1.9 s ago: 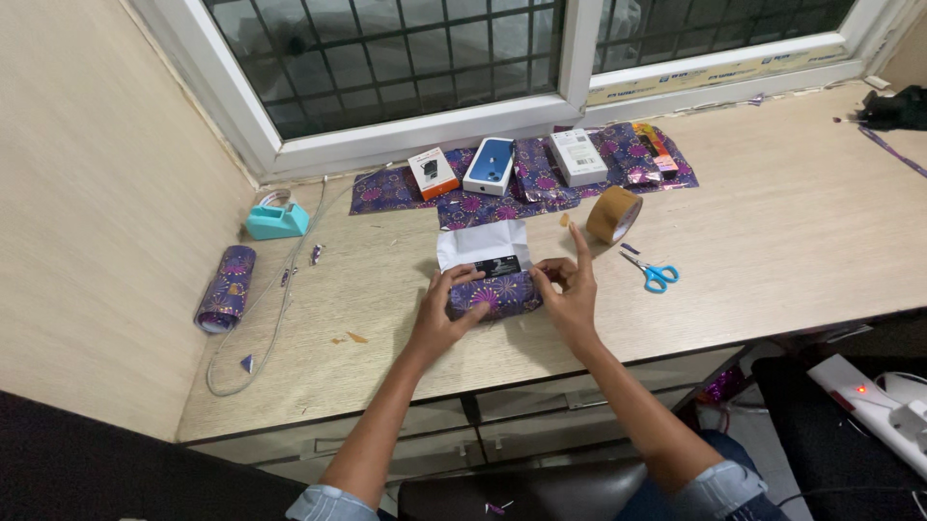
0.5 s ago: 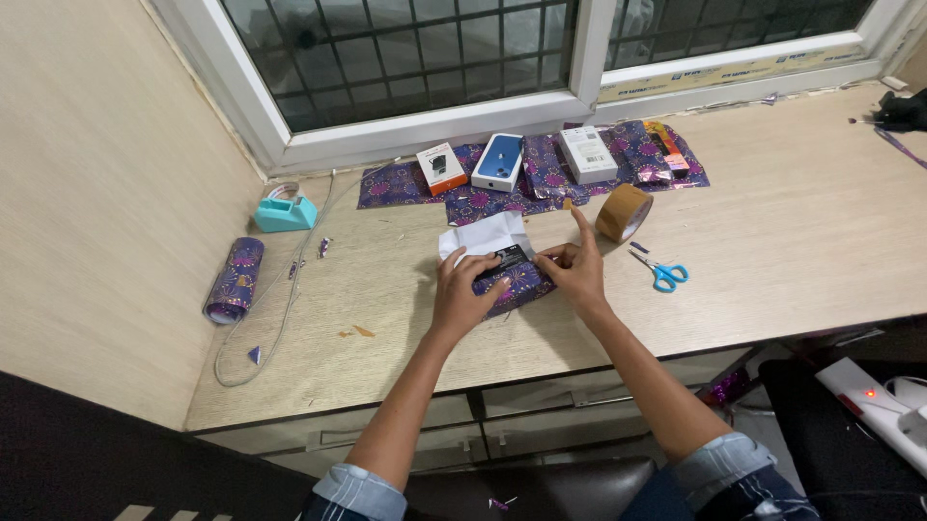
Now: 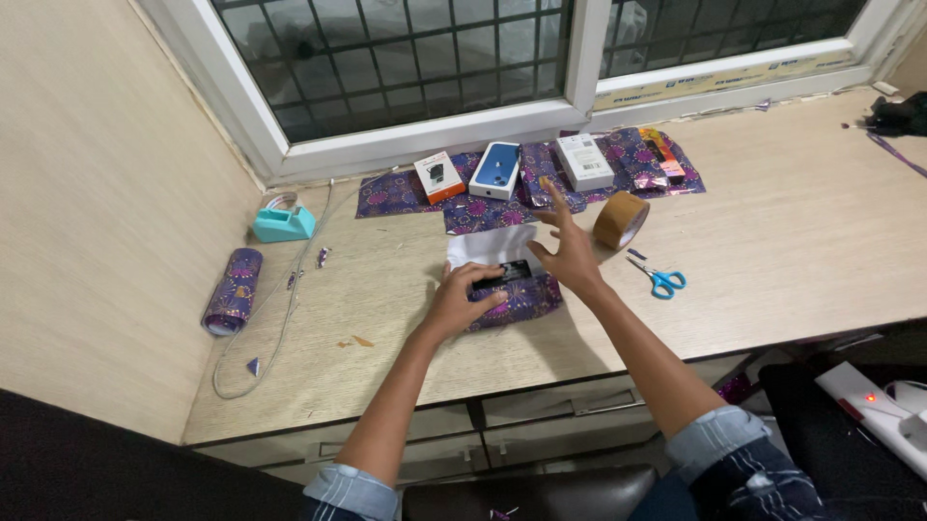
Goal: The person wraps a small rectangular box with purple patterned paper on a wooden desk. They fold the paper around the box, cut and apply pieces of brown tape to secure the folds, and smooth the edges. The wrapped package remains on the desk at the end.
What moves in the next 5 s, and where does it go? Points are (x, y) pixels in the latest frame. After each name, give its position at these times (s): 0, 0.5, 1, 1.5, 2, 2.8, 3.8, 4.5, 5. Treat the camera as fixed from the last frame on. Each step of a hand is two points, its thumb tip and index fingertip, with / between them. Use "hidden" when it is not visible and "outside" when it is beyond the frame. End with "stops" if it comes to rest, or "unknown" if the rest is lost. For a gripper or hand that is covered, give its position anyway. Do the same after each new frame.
strip of brown tape: (545, 182) (510, 186) (507, 219) (505, 241) (510, 249) (519, 260) (503, 282) stops
left hand: (508, 298)/(503, 274) (508, 300)/(506, 276) (505, 302)/(485, 262) (508, 291)/(506, 274) (508, 293)/(504, 278) (508, 299)/(506, 295) (503, 299)/(502, 294) stops
right hand: (527, 245)/(552, 180) (515, 240)/(518, 181) (524, 264)/(515, 211) (527, 278)/(512, 237) (531, 289)/(517, 243) (533, 299)/(526, 258) (517, 278)/(516, 269) (520, 285)/(517, 272) (517, 272)/(517, 266)

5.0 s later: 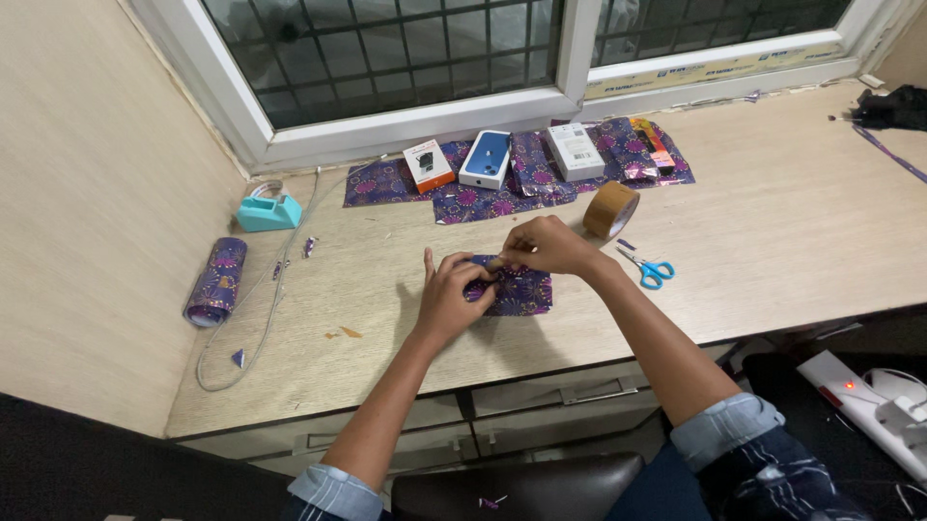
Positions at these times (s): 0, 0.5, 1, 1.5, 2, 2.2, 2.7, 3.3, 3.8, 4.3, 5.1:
left hand: (495, 291)/(489, 285) (495, 289)/(491, 284) (495, 289)/(490, 284) (498, 288)/(492, 284) (499, 291)/(492, 283) (499, 291)/(493, 280) (497, 290)/(489, 282) (494, 288)/(488, 281) (500, 288)/(499, 268) (493, 291)/(498, 284) (494, 289)/(497, 287)

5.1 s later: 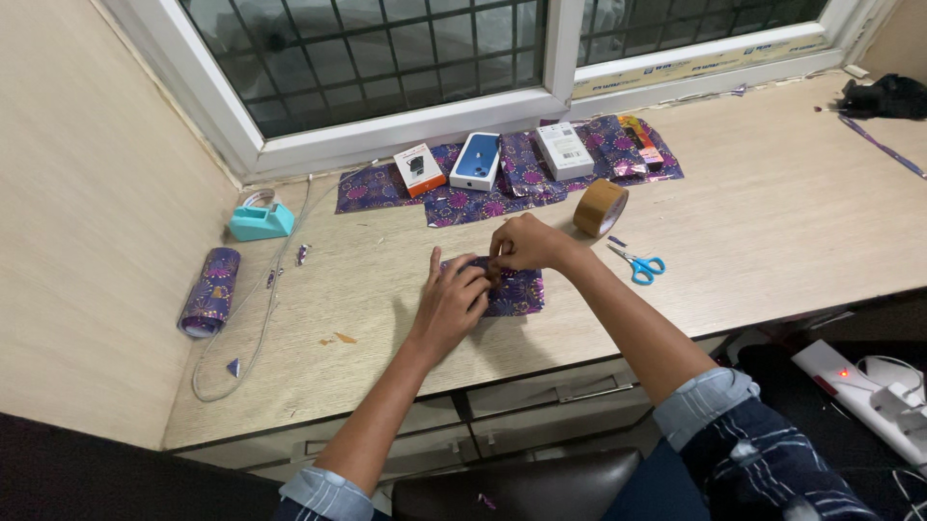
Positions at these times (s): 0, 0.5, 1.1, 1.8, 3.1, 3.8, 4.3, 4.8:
blue-handled scissors: (639, 265) (639, 265) (639, 265) (639, 265) (637, 280) (566, 289) (540, 279) (552, 271)
strip of brown tape: (492, 272) (494, 271) (493, 276) (489, 277) (494, 284) (499, 283) (498, 287) (498, 291)
left hand: (486, 292)/(488, 291) (488, 294)/(492, 289) (485, 295)/(489, 289) (491, 268)/(485, 263) (494, 268)/(492, 269) (498, 272)/(495, 270) (496, 273)/(493, 268) (504, 278)/(495, 273)
right hand: (499, 262)/(495, 253) (501, 263)/(500, 257) (496, 261)/(499, 256) (491, 244)/(499, 247) (653, 289)/(640, 274) (575, 307)/(575, 277) (550, 290)/(549, 271) (559, 286)/(553, 261)

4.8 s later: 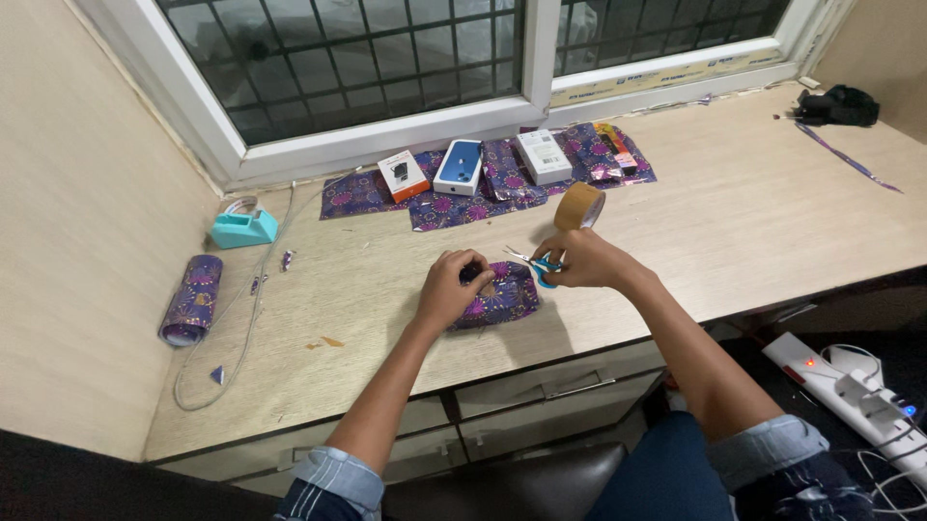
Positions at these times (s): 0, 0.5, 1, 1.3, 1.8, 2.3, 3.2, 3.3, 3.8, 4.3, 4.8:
blue-handled scissors: (539, 266) (538, 277) (530, 278) (522, 279) (520, 280) (521, 280) (517, 281) (518, 281) (534, 278) (626, 280) (630, 273)
left hand: (493, 275)/(484, 271) (494, 275)/(493, 267) (494, 276)/(501, 256) (495, 277)/(500, 257) (492, 279)/(499, 256) (493, 279)/(497, 254) (493, 278)/(497, 255) (493, 278)/(496, 255) (488, 268)/(489, 247) (476, 281)/(470, 258) (479, 298)/(476, 291)
right hand: (546, 282)/(539, 259) (550, 297)/(543, 270) (548, 293)/(538, 263) (539, 293)/(528, 268) (538, 294)/(524, 271) (538, 289)/(524, 273) (531, 287)/(518, 274) (532, 289)/(520, 275) (545, 286)/(538, 273) (645, 287)/(639, 281) (504, 281)/(492, 269)

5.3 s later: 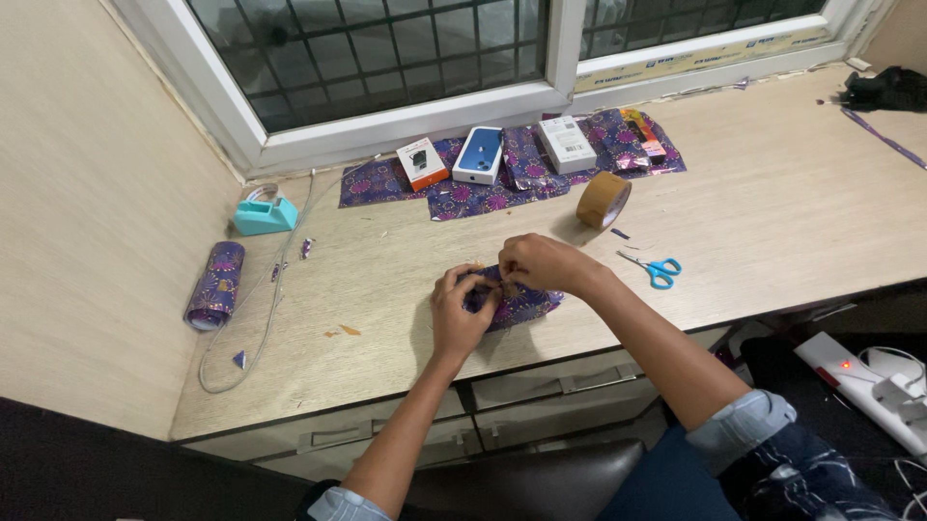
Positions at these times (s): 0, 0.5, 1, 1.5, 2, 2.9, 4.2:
right hand: (512, 278)/(509, 274) (511, 276)/(514, 277) (510, 267)/(501, 255) (500, 274)/(502, 252) (508, 275)/(507, 252) (512, 277)/(538, 247) (531, 275)/(550, 237)

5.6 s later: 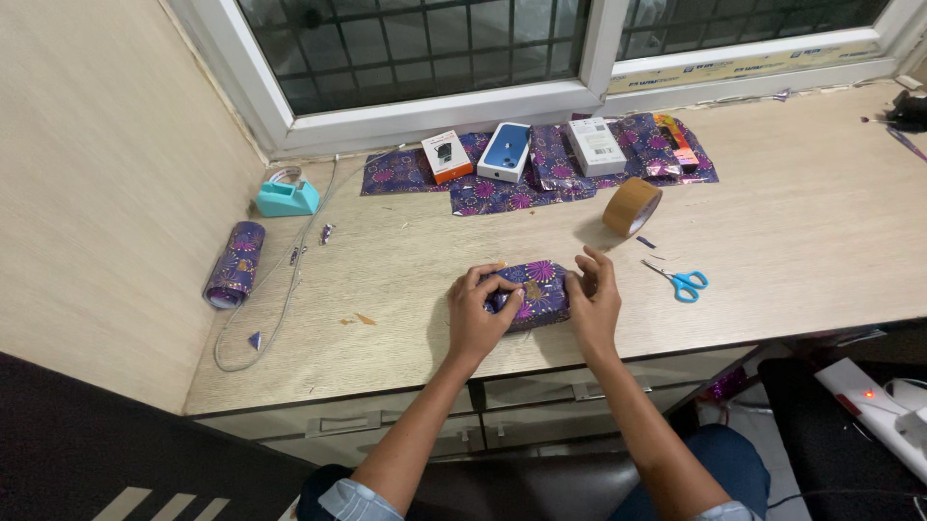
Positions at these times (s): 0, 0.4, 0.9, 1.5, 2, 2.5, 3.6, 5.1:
small box in purple patterned wrapping paper: (526, 295) (519, 278) (500, 268) (501, 264) (502, 265) (498, 265) (517, 262) (516, 262)
strip of brown tape: (533, 291) (522, 269) (503, 258) (517, 253) stops
small offcut of brown tape: (500, 263) (484, 257) (463, 263) (485, 267) (522, 292) (536, 267) (530, 246) (523, 270)
left hand: (520, 295)/(514, 293) (502, 278)/(501, 269) (459, 274)/(447, 252) (487, 282)/(465, 248) (522, 305)/(515, 264) (471, 300)/(451, 256) (502, 301)/(518, 279) (508, 313)/(513, 296)
right hand: (570, 274)/(584, 247) (544, 284)/(557, 271) (514, 291)/(528, 267) (520, 296)/(523, 270) (529, 300)/(530, 291) (543, 284)/(540, 267) (534, 292)/(535, 250) (537, 278)/(526, 266)

